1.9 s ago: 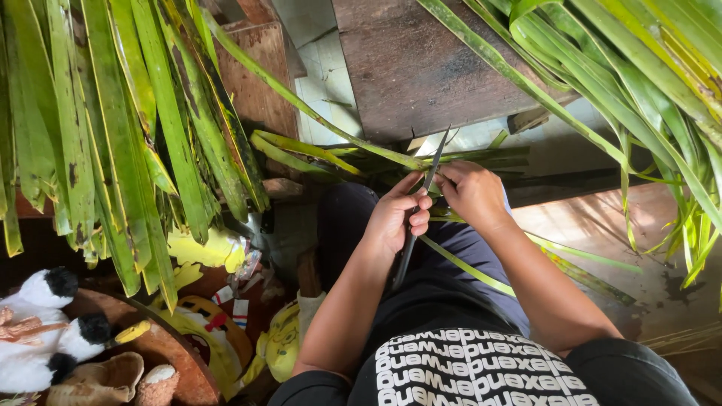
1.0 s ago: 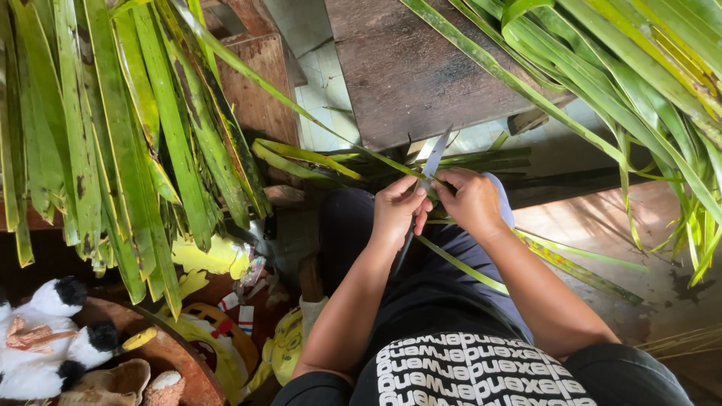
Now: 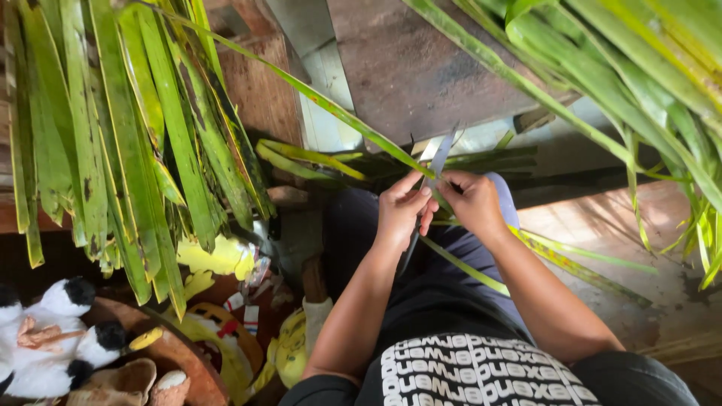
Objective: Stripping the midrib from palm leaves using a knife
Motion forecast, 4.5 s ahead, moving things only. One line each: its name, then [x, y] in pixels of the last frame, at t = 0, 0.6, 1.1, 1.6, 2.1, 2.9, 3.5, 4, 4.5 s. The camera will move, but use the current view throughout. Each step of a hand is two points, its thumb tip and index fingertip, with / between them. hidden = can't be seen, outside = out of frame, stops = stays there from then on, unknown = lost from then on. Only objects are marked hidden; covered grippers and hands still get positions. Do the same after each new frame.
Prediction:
black-handled knife: [428, 195] [408, 179] [417, 189] [408, 183] [408, 187] [409, 184] [416, 187] [419, 191] [411, 185]
long green palm leaf: [316, 97] [349, 116] [359, 103] [368, 101] [377, 114] [368, 134] [356, 138] [368, 134] [367, 136]
left hand: [428, 189]/[423, 165] [409, 172]/[408, 158] [420, 188]/[416, 162] [410, 183]/[401, 158] [409, 189]/[401, 163] [410, 188]/[401, 163] [415, 194]/[410, 168] [421, 198]/[414, 171] [413, 190]/[406, 165]
right hand: [442, 190]/[440, 185] [442, 192]/[443, 188] [441, 191]/[433, 177] [442, 199]/[432, 186] [432, 196]/[427, 181] [446, 198]/[430, 187] [428, 177]/[427, 172] stops

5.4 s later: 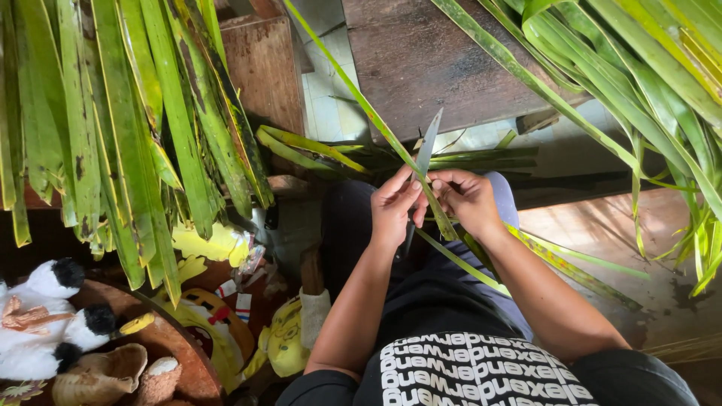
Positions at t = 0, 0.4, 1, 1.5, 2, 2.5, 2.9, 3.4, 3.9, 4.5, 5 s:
long green palm leaf: [389, 135] [394, 138] [394, 142] [402, 137] [399, 146] [402, 145] [409, 145] [405, 153] [412, 154] stops
left hand: [418, 184]/[412, 157] [421, 187]/[413, 158] [421, 185]/[413, 158] [429, 189]/[420, 161] [430, 192]/[422, 163] [420, 184]/[411, 158] [432, 192]/[421, 162] [429, 189]/[419, 161] [427, 189]/[418, 161] [430, 186]/[422, 157] [427, 182]/[416, 154]
right hand: [437, 185]/[432, 179] [432, 179]/[428, 170] [436, 186]/[431, 180] [440, 183]/[430, 175] [446, 183]/[437, 179] [443, 189]/[437, 183] [444, 180]/[436, 174] [442, 181]/[438, 176] [442, 179]/[438, 173] [444, 179]/[441, 175] [451, 177]/[448, 173]

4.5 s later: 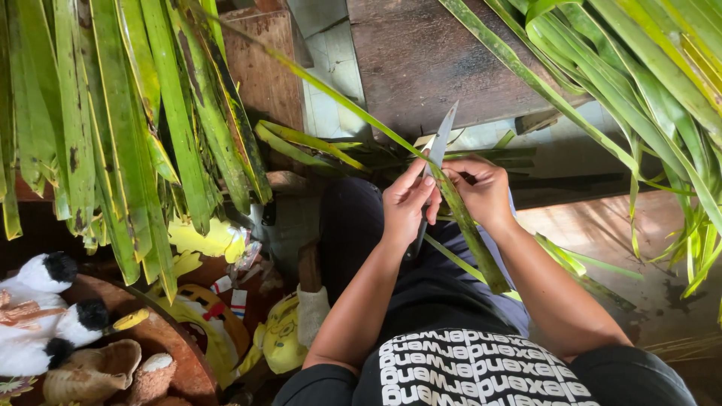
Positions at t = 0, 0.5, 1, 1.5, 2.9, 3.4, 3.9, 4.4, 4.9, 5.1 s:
long green palm leaf: [412, 149] [413, 151] [420, 156] [421, 162] [430, 168] [445, 179] [451, 183] [452, 186] [458, 194] [461, 201]

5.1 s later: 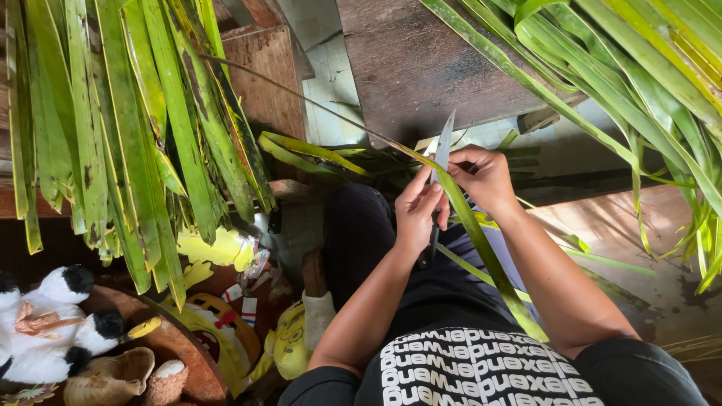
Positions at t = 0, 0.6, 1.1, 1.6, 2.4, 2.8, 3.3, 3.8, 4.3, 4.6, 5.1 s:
black-handled knife: [435, 184] [420, 176] [436, 184] [420, 178] [426, 177] [418, 173] [425, 179] [416, 176] [421, 179] [408, 173] [415, 176]
long green palm leaf: [458, 203] [454, 206] [462, 215] [463, 217] [467, 216] [468, 221] stops
left hand: [439, 186]/[429, 156] [422, 179]/[410, 155] [437, 190]/[427, 161] [422, 182]/[410, 156] [428, 182]/[418, 155] [420, 177]/[409, 151] [429, 184]/[416, 155] [419, 180]/[407, 152] [422, 183]/[410, 155] [410, 179]/[396, 152] [418, 182]/[406, 154]
right hand: [445, 169]/[443, 162] [451, 181]/[450, 174] [444, 172]/[441, 167] [447, 178]/[447, 173] [444, 170]/[439, 163] [440, 168]/[438, 162] [433, 168]/[432, 159] stops

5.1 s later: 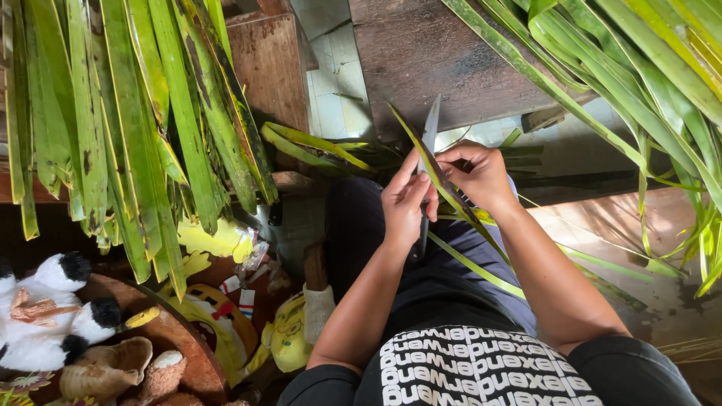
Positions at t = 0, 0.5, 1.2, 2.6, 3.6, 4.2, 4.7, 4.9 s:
black-handled knife: [423, 173] [422, 175] [388, 167] [419, 177] [432, 182] [439, 186] [428, 183] [427, 181]
thin palm midrib: [530, 203] [531, 203] [532, 200] [533, 226] [532, 226] [533, 224] stops
left hand: [426, 178]/[414, 149] [426, 178]/[415, 149] [386, 164]/[369, 139] [420, 183]/[407, 152] [428, 187]/[420, 153] [439, 194]/[429, 153] [427, 188]/[420, 153] [427, 187]/[419, 151]

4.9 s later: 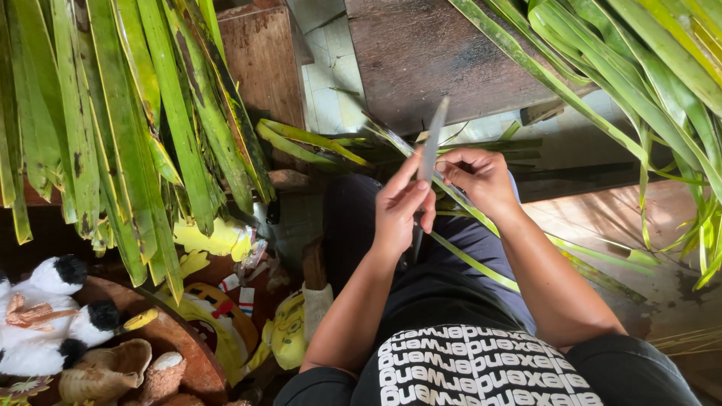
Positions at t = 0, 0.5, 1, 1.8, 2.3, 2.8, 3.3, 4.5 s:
black-handled knife: [424, 178] [417, 176] [385, 169] [433, 183] [394, 174] [413, 175] [415, 176] [432, 185]
left hand: [425, 185]/[416, 148] [419, 181]/[408, 146] [384, 171]/[364, 140] [434, 190]/[424, 155] [394, 175]/[375, 144] [415, 177]/[399, 142] [415, 181]/[404, 149] [433, 190]/[428, 154]

